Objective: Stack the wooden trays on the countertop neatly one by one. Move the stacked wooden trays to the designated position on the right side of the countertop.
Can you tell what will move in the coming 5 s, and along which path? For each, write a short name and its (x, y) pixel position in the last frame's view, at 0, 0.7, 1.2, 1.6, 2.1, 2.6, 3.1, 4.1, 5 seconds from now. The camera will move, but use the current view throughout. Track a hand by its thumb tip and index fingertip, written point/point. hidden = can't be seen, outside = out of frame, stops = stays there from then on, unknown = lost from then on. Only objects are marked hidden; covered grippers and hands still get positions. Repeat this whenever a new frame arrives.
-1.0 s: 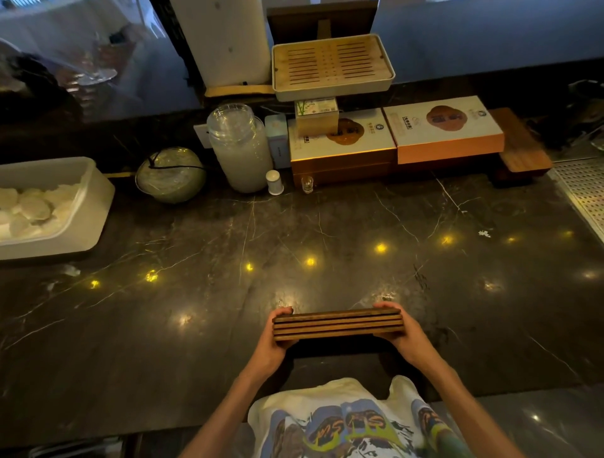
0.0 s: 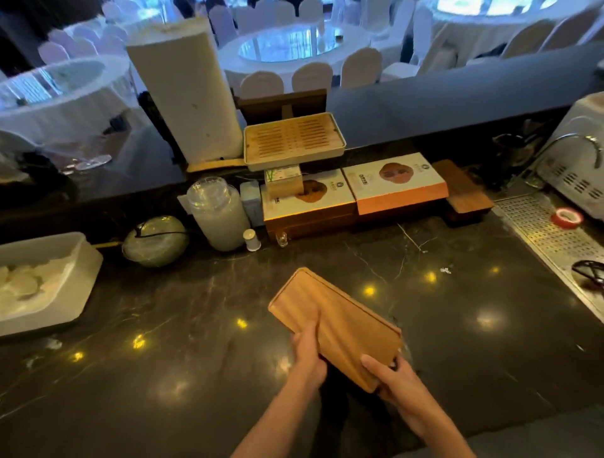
stack of wooden trays: (336, 326) (438, 374) outside (595, 328) (572, 289) (539, 275) (480, 170) (460, 173) (455, 175)
left hand: (318, 308)/(311, 313) (447, 357)/(395, 339) (557, 449)/(462, 400) outside/(548, 298) (573, 306)/(543, 278) (554, 295)/(514, 276) (493, 175)/(465, 184) (447, 187)/(449, 201) (460, 186)/(453, 195)
right hand: (361, 360)/(375, 339) (424, 300)/(428, 274) outside/(534, 411) (601, 345)/outside (578, 308)/(593, 270) (557, 290)/(551, 265) (489, 172)/(481, 181) (472, 164)/(460, 178) (465, 170)/(460, 189)

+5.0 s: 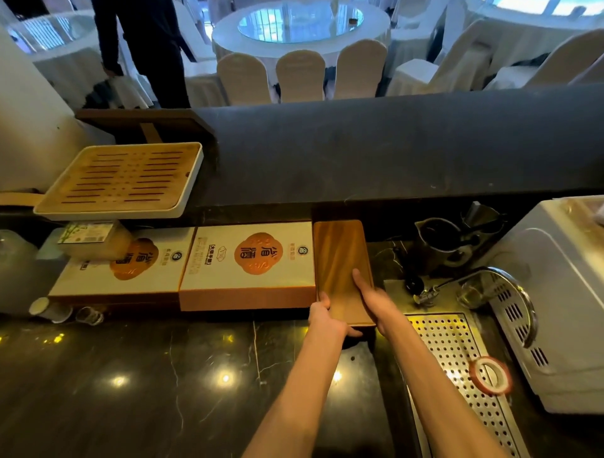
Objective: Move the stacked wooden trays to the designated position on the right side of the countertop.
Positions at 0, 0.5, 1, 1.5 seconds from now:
left hand: (335, 295)/(332, 302) (331, 309)/(330, 303) (333, 327)/(315, 315) (327, 363)/(332, 309)
right hand: (351, 270)/(355, 286) (363, 296)/(361, 295) (368, 301)/(379, 288) (353, 344)/(365, 305)

